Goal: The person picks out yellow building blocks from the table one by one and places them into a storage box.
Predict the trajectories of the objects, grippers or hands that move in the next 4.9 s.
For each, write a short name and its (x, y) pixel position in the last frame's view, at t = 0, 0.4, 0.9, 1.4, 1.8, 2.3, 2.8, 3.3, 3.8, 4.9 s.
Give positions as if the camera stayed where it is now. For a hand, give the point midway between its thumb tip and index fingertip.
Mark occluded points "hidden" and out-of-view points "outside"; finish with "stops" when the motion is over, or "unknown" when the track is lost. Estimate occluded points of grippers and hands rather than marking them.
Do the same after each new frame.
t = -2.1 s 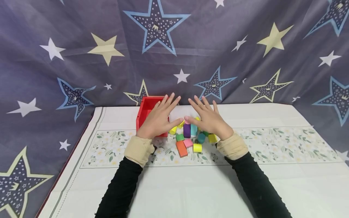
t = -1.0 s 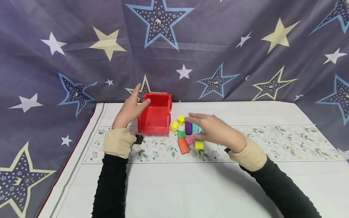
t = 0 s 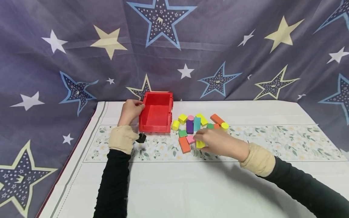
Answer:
yellow cylinder block: (200, 144) (200, 145) (199, 146) (198, 146) (198, 146) (198, 146) (198, 146) (198, 145) (197, 130) (171, 93)
right hand: (193, 146) (195, 148) (195, 147) (193, 146) (193, 146) (192, 146) (192, 146) (192, 146) (194, 132) (165, 98)

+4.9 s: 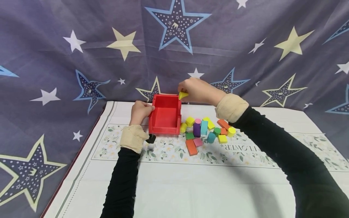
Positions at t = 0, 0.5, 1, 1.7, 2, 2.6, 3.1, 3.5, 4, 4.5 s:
yellow cylinder block: (183, 95) (172, 95) (165, 100) (160, 100) (161, 104) (162, 106) (161, 107) (161, 109) (162, 110) hidden
right hand: (176, 100) (166, 99) (159, 104) (156, 101) (155, 102) (155, 103) (155, 103) (155, 105) stops

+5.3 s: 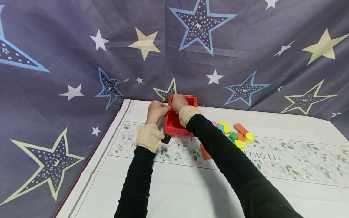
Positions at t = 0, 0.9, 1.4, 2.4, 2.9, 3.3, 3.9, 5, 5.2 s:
right hand: (169, 106) (169, 106) (172, 102) (193, 102) (201, 111) (202, 119) (199, 124) stops

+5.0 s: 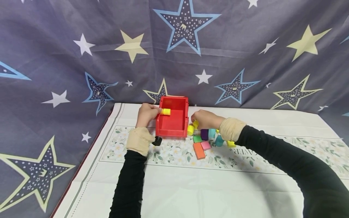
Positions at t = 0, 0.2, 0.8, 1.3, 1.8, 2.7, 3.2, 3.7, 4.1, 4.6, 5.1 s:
yellow cube block: (196, 124) (196, 124) (196, 125) (196, 124) (197, 120) (190, 103) (183, 101) (174, 101) (169, 104) (169, 110) (167, 112)
right hand: (190, 125) (190, 125) (190, 126) (190, 125) (191, 121) (185, 105) (177, 103) (169, 102) (165, 105) (162, 106) (160, 108)

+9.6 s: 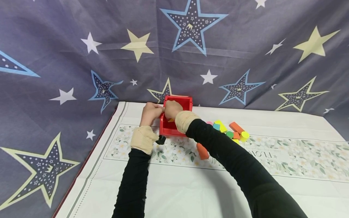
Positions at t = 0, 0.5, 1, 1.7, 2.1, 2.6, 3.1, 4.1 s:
right hand: (164, 116) (164, 115) (164, 114) (168, 110) (173, 108) (182, 106) (191, 112) (190, 127)

